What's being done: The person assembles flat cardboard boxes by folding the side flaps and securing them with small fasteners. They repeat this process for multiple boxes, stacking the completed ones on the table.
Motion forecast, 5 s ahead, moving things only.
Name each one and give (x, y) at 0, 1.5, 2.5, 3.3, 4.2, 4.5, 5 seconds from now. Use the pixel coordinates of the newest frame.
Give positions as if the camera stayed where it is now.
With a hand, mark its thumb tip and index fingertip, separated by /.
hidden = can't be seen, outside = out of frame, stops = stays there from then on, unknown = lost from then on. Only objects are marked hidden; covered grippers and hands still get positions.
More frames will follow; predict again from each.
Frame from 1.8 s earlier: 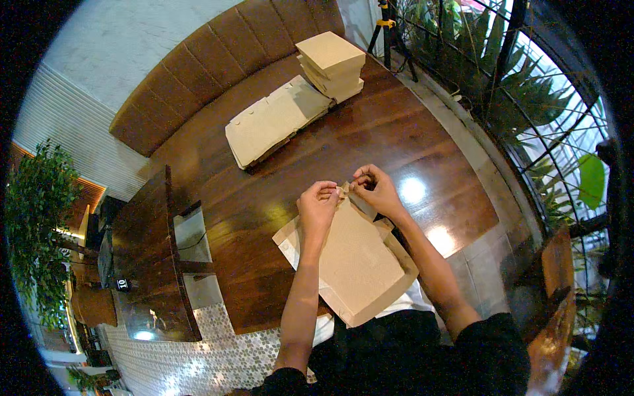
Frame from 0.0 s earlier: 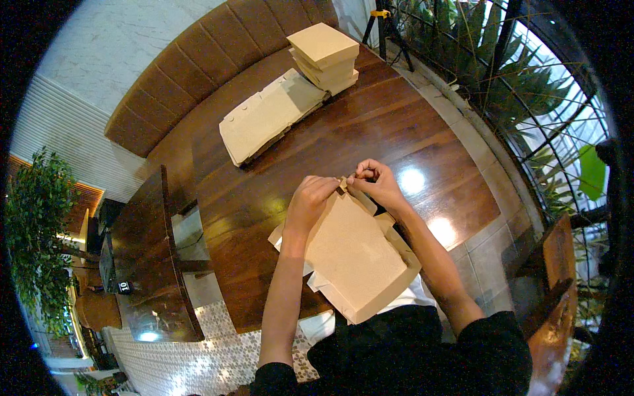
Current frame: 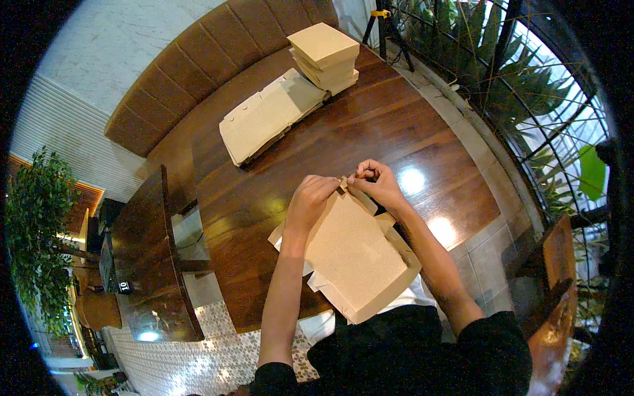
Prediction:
right hand: (350, 181)/(358, 176) (347, 180)/(352, 176) (342, 187)/(344, 178) (342, 187)/(349, 182) (343, 185)/(353, 181) stops

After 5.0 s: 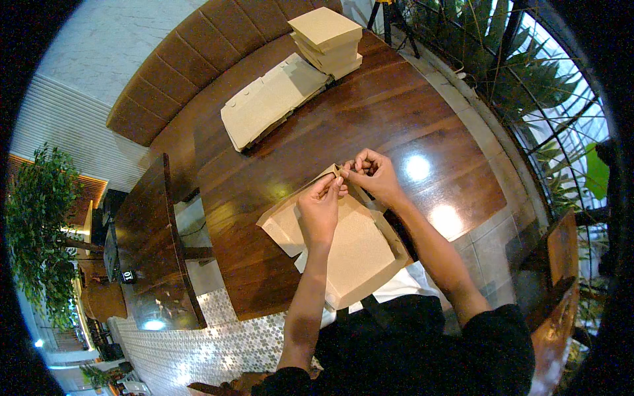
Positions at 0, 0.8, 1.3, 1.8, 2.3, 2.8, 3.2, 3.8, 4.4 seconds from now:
brown cardboard box: (341, 236) (339, 235) (337, 234) (330, 228) (334, 230) (332, 231) (333, 230) (341, 228) (327, 223)
left hand: (339, 178)/(336, 174) (337, 180)/(331, 173) (346, 187)/(334, 172) (362, 193)/(340, 166) (356, 188)/(337, 164) (350, 186)/(335, 167) (327, 190)/(327, 182) (284, 207)/(285, 205) (280, 203)/(279, 199)
right hand: (345, 171)/(357, 169) (343, 174)/(359, 172) (343, 174)/(349, 168) (350, 164)/(355, 162) (344, 171)/(344, 162) (344, 171)/(346, 169) (350, 168)/(354, 163) (354, 161)/(360, 159) (268, 196)/(270, 187)

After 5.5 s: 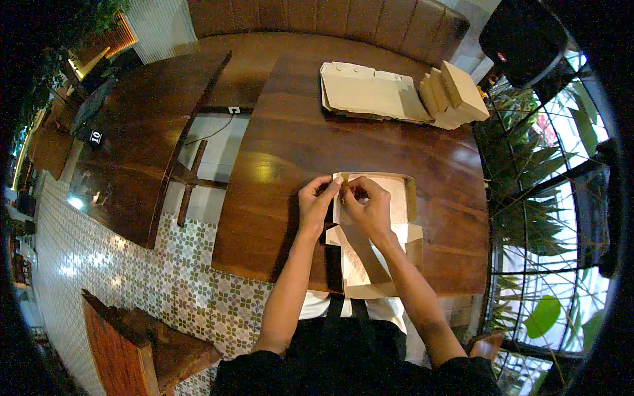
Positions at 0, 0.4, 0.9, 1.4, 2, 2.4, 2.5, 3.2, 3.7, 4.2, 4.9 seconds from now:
brown cardboard box: (375, 232) (377, 230) (378, 229) (377, 229) (378, 229) (378, 229) (380, 228) (382, 226) (389, 220) stops
right hand: (346, 189)/(349, 189) (348, 185)/(350, 185) (353, 173)/(356, 173) (350, 182)/(349, 179) (350, 183)/(348, 179) (350, 182)/(347, 179) (350, 182)/(347, 179) (349, 184)/(346, 181) (348, 187)/(348, 183) (345, 189)/(346, 181) (346, 188)/(345, 176)

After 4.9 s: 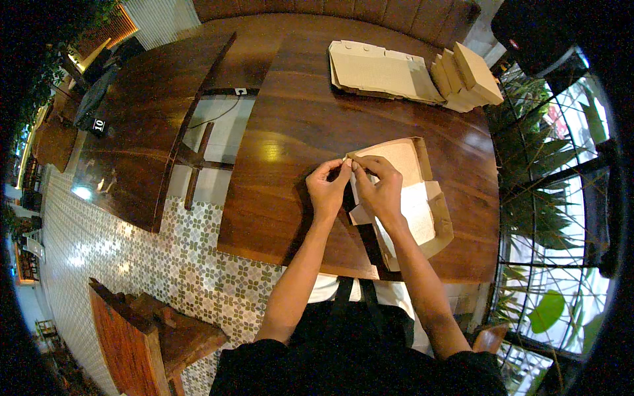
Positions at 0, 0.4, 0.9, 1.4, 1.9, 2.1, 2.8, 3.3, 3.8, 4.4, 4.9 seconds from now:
brown cardboard box: (398, 201) (398, 200) (400, 198) (400, 198) (403, 199) (404, 200) (385, 219) (383, 220) (373, 219) (370, 216) (372, 208)
left hand: (348, 162)/(346, 161) (348, 163)/(346, 161) (353, 166)/(352, 167) (353, 166)/(351, 168) (352, 165)/(350, 167) (357, 162)/(346, 167) (349, 167)/(340, 166) (345, 164)/(338, 165) (341, 158)/(334, 161) (342, 178)/(332, 158) (318, 198)/(309, 196)
right hand: (356, 167)/(356, 155) (357, 167)/(356, 159) (359, 166)/(357, 163) (360, 165)/(354, 163) (357, 164)/(353, 170) (357, 166)/(355, 168) (347, 165)/(345, 170) (360, 172)/(360, 165) (399, 176)/(393, 171) (410, 190)/(417, 181) (419, 213)/(421, 209)

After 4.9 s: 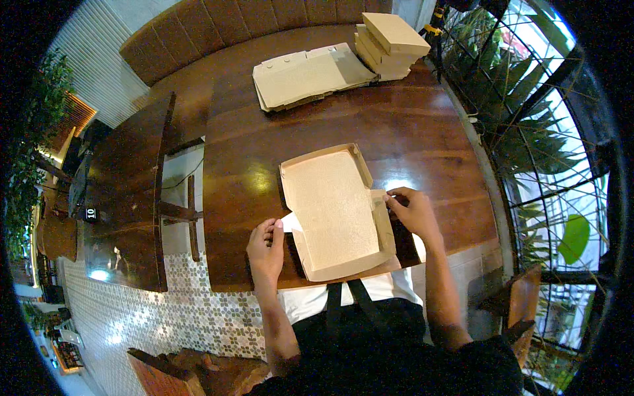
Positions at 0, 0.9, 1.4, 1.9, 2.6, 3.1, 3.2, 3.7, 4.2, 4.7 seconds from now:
brown cardboard box: (335, 211) (333, 204) (325, 195) (323, 194) (321, 200) (320, 195) (319, 199) (318, 205) (320, 195) (319, 194)
left hand: (279, 221)/(275, 220) (345, 152)/(339, 131) (374, 168)/(359, 177) (365, 190)/(361, 190) (367, 203)/(364, 200) (371, 200)/(367, 195) (372, 207)/(368, 201) (367, 201)/(364, 197) (365, 197)/(363, 193) (368, 195)/(366, 193)
right hand: (386, 198)/(388, 193) (379, 189)/(379, 186) (374, 202)/(378, 196) (380, 194)/(379, 194) (377, 196)/(373, 199) stops

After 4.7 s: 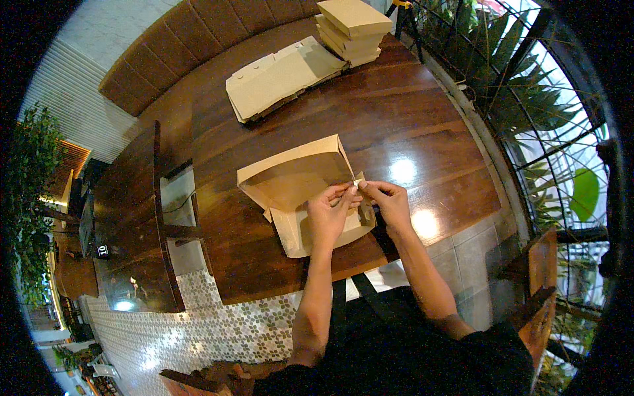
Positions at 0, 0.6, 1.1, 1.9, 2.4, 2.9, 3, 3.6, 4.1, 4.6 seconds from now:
brown cardboard box: (304, 196) (308, 191) (308, 194) (334, 142) (346, 151) (336, 151) (337, 156) (339, 162) stops
left hand: (353, 188)/(352, 185) (363, 192)/(355, 182) (364, 201)/(360, 188) (309, 178)/(299, 170) (308, 186)/(297, 169) (296, 180)/(289, 172) (293, 179)/(289, 172) (294, 181)/(285, 174) stops
right hand: (362, 183)/(360, 189) (365, 184)/(363, 182) (363, 187)/(364, 182) (301, 170)/(291, 159) (302, 158)/(306, 154) (303, 164)/(305, 153) (301, 169)/(307, 162) (304, 178)/(304, 176) stops

